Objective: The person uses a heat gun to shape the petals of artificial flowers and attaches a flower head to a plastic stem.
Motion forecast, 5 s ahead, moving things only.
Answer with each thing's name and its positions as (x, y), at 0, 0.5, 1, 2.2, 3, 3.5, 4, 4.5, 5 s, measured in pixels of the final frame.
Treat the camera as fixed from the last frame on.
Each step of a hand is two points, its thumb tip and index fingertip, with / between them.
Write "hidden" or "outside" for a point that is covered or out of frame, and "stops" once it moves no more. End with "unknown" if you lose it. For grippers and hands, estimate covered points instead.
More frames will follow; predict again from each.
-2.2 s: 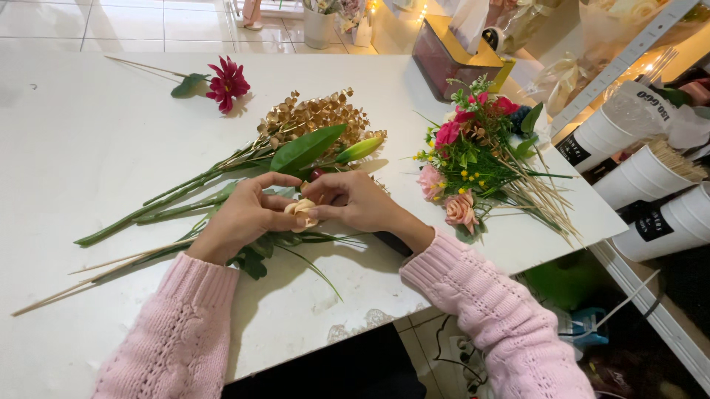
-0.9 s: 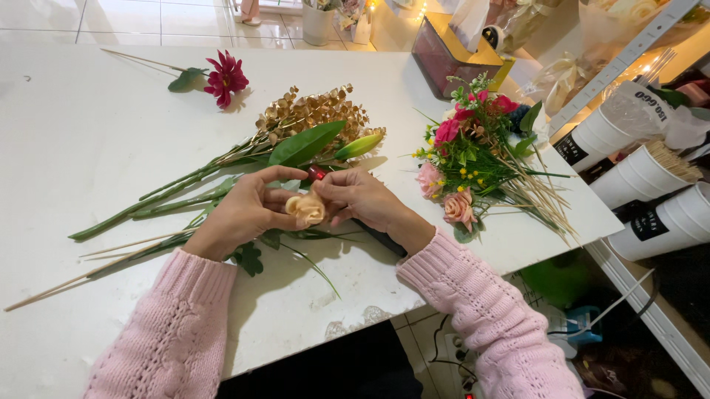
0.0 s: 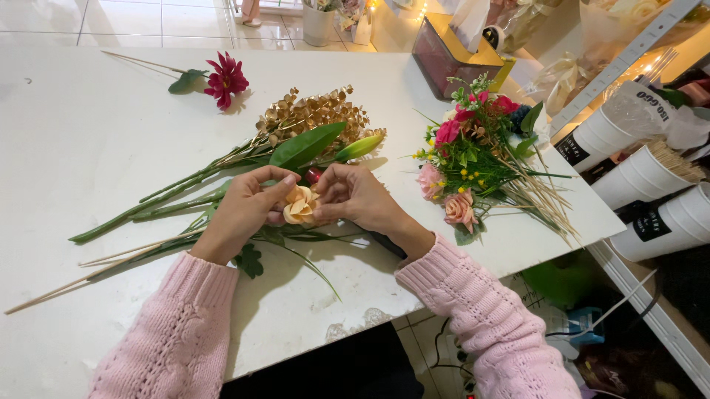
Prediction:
peach artificial rose stem with leaves: (300, 206) (297, 210) (305, 206) (304, 204) (310, 205) (310, 215) (309, 218) (309, 229) (307, 226)
left hand: (294, 179)/(298, 180) (289, 181)/(296, 183) (317, 215)/(310, 186) (306, 213)/(306, 183) (296, 191)/(306, 181) (299, 219)/(312, 186) (304, 207)/(312, 187) (309, 219)/(314, 219) (308, 214)/(314, 217)
right hand: (312, 215)/(316, 193) (315, 238)/(311, 206) (313, 196)/(312, 198) (314, 202)/(316, 199) (322, 191)/(318, 187) (314, 201)/(310, 192) (312, 209)/(308, 192) (317, 219)/(317, 199) (311, 216)/(310, 194)

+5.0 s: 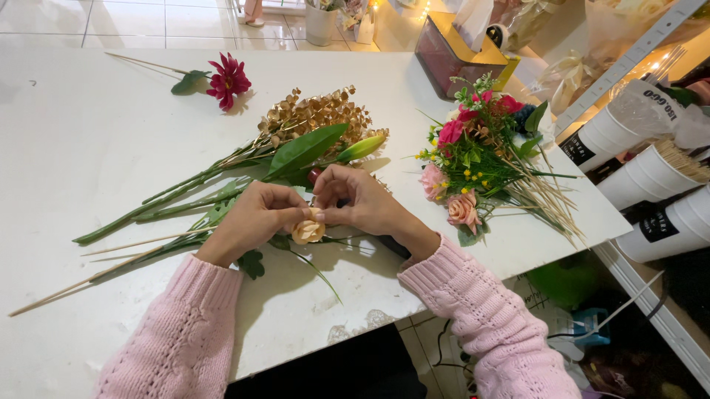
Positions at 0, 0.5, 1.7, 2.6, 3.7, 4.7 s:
peach artificial rose stem with leaves: (308, 227) (309, 229) (309, 227) (308, 226) (309, 223) (307, 209)
left hand: (310, 215)/(315, 218) (305, 213)/(312, 216) (310, 214)/(311, 202) (306, 213)/(310, 201) (307, 211)/(308, 196) (304, 191)/(300, 185)

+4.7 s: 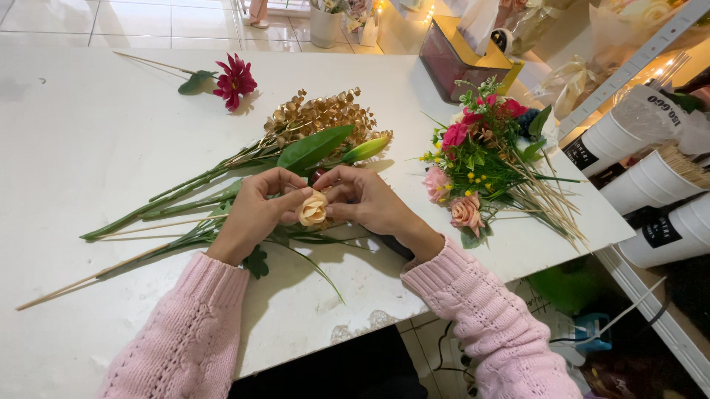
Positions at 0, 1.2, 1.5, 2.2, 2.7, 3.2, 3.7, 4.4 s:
peach artificial rose stem with leaves: (313, 209) (317, 202) (318, 200) (316, 198) (315, 198) (302, 193) (276, 177) (299, 190)
black heat gun with red nozzle: (382, 235) (382, 235) (382, 235) (382, 235) (382, 235) (382, 235) (373, 225) (403, 252)
left hand: (310, 191)/(306, 185) (306, 199)/(306, 180) (307, 201)/(308, 180) (307, 195)/(305, 178) (307, 194)/(306, 180) (303, 193)/(297, 180) (268, 172)/(274, 159) (294, 170)/(290, 178)
right hand: (322, 212)/(313, 189) (330, 201)/(317, 183) (330, 200)/(318, 182) (329, 201)/(324, 181) (326, 204)/(320, 181) (359, 232)/(350, 172) (398, 273)/(399, 220) (449, 296)/(431, 244)

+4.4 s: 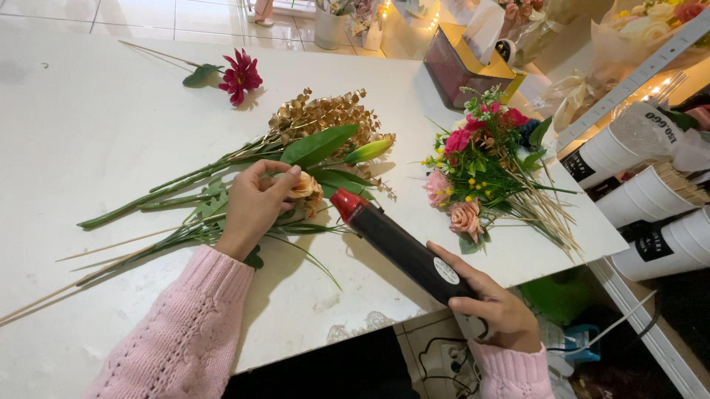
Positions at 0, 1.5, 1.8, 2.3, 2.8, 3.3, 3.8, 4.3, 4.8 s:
peach artificial rose stem with leaves: (303, 187) (306, 190) (308, 188) (299, 189) (301, 188) (298, 185) (290, 187) (285, 192) (280, 194)
black heat gun with red nozzle: (408, 253) (402, 260) (403, 255) (401, 257) (401, 260) (404, 240) (395, 237) (415, 232) (415, 232)
left hand: (299, 168)/(295, 175) (295, 200)/(302, 179) (297, 186)/(301, 176) (316, 186)/(303, 178) (301, 171)/(302, 178) (293, 166)/(292, 167) (296, 161)/(296, 166) (269, 145)/(293, 169) (238, 137)/(284, 163)
right hand: (448, 300)/(432, 247) (444, 308)/(427, 257) (443, 309)/(431, 255) (437, 312)/(426, 253) (441, 319)/(427, 258) (444, 281)/(429, 231) (378, 271)/(366, 210) (326, 207)/(297, 181) (311, 198)/(301, 176)

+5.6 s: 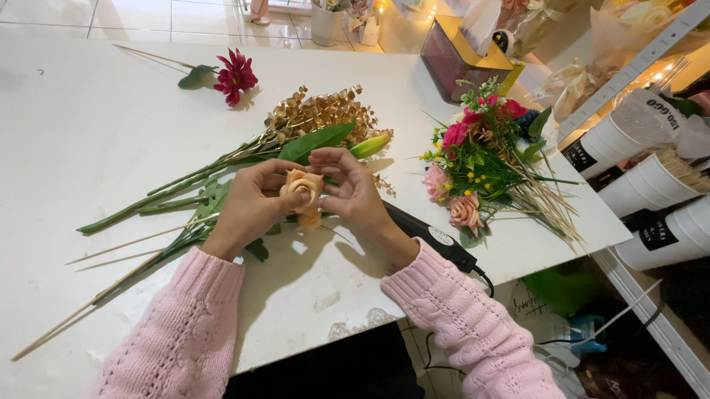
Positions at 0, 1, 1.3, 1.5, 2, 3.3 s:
left hand: (309, 199)/(310, 169) (305, 195)/(305, 160) (304, 195)/(304, 162) (303, 200)/(306, 165) (300, 200)/(304, 163) (296, 206)/(305, 164)
right hand: (308, 201)/(313, 153) (314, 176)/(318, 157) (303, 196)/(313, 164) (310, 184)/(313, 169) (314, 179)/(315, 169) (310, 184)/(309, 169)

